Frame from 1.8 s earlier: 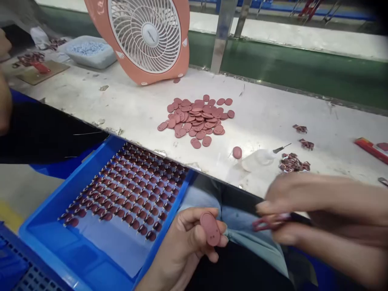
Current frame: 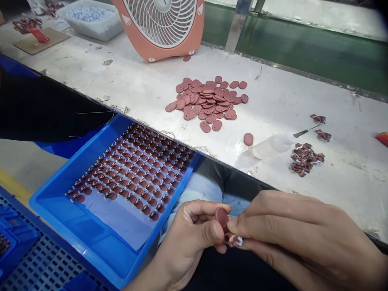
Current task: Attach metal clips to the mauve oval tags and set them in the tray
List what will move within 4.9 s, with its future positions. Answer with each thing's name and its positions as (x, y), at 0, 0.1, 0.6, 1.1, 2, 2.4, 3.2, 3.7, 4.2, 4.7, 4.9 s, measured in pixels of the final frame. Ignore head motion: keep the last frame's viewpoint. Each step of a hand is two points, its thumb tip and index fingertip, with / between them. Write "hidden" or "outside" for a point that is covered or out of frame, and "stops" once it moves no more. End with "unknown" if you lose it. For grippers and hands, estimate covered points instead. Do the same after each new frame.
mauve oval tag: (222, 221) (223, 223) (218, 220) (210, 214) (210, 178) (194, 180) (115, 204) (117, 203) hidden hidden hidden
small metal clip: (235, 239) (237, 245) (231, 241) (218, 223) (205, 191) (186, 188) (107, 208) (108, 207) hidden hidden hidden
mauve oval tag: (249, 139) (249, 139) (249, 139) (249, 139) (249, 139) (249, 139) (249, 139) (249, 139) (249, 139) (241, 158) (237, 168)
needle-tip glue bottle: (273, 146) (273, 146) (273, 146) (273, 146) (273, 146) (273, 146) (273, 146) (273, 146) (273, 146) (292, 147) (323, 168)
left hand: (227, 228)/(228, 215) (229, 231)/(230, 216) (224, 227)/(225, 217) (202, 212)/(216, 209) (189, 192)/(195, 183) (191, 188)/(187, 189) (117, 203)/(114, 204) (116, 202)/(111, 204) (114, 194)/(108, 195) (254, 163)/(260, 145) (237, 181)/(256, 177)
right hand: (248, 244)/(231, 241) (249, 247)/(230, 242) (242, 239)/(224, 237) (228, 248)/(214, 207) (219, 195)/(213, 186) (199, 199)/(192, 192) (216, 212)/(210, 209) (220, 209)/(212, 207) (257, 190)/(258, 184) (272, 152)/(279, 144) (297, 173)/(303, 160)

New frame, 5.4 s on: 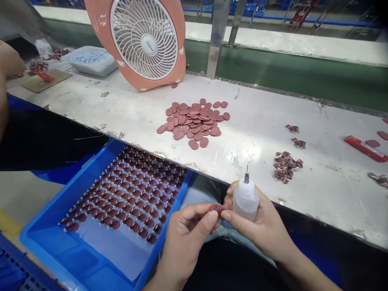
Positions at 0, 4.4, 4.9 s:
needle-tip glue bottle: (246, 201) (243, 156) (243, 156)
right hand: (224, 210)/(230, 197) (273, 151)/(280, 131) (302, 147)/(305, 147)

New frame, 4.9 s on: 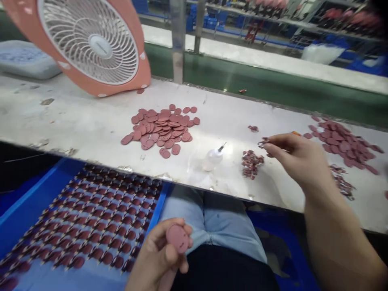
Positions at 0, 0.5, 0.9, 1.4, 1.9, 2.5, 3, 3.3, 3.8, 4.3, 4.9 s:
mauve oval tag: hidden (184, 255) (183, 254) (178, 252) (178, 266) (171, 255) (167, 255) (169, 222) (148, 225) (77, 281) (87, 270)
small metal clip: (264, 143) (190, 252) (187, 258) (180, 264) outside (170, 275) (167, 267) (163, 243) (133, 240) outside (72, 283)
right hand: (261, 147)/(264, 146) (201, 255)/(189, 252) (199, 257)/(189, 264) (194, 260)/(183, 274) outside (188, 276)/(165, 270) (184, 262)/(167, 263) (181, 237)/(170, 232) (157, 255)/(146, 254) (181, 250)/(173, 254) (195, 234)/(185, 237)

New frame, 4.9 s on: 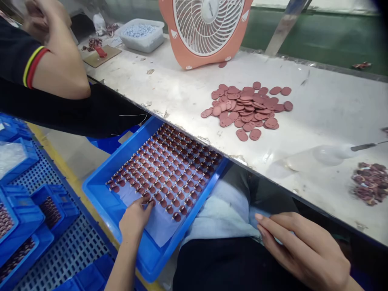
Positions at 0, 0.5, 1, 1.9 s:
mauve oval tag: (242, 135) (242, 135) (244, 159) (249, 230)
needle-tip glue bottle: (321, 157) (316, 157) (350, 181) (306, 223)
left hand: (151, 201)/(148, 201) (247, 147)/(243, 132) (241, 143)/(237, 139) (246, 227)/(256, 224)
right hand: (265, 223)/(260, 221) (295, 160)/(308, 147) (309, 180)/(313, 171) (292, 225)/(280, 205)

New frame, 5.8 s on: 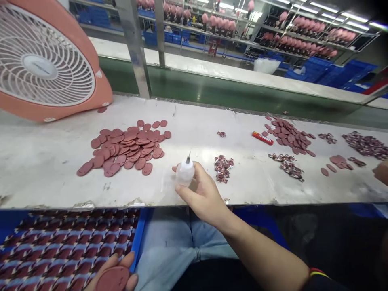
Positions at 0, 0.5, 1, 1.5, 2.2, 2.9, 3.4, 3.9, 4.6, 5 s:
mauve oval tag: hidden hidden (144, 280) outside outside outside outside outside outside outside
small metal clip: (222, 134) (222, 134) (227, 139) (170, 287) outside outside outside outside outside outside
right hand: (177, 186)/(176, 169) (221, 135)/(223, 132) (224, 142)/(224, 141) outside outside outside unknown

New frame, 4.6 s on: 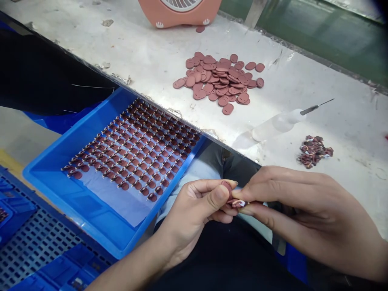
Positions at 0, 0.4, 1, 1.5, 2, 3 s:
mauve oval tag: (227, 194) (220, 189) (215, 185) (220, 161) (185, 169) (130, 193)
small metal clip: (237, 203) (229, 192) (222, 184) (217, 173) (173, 175) (123, 197)
left hand: (231, 185)/(239, 189) (217, 179)/(228, 186) (208, 171)/(221, 186) (207, 179)/(204, 174) (177, 177)/(175, 176) (128, 192)/(126, 191)
right hand: (247, 205)/(237, 205) (242, 199)/(233, 173) (230, 191)/(219, 179) (227, 175)/(225, 167) (192, 196)/(186, 182) (220, 199)/(213, 200)

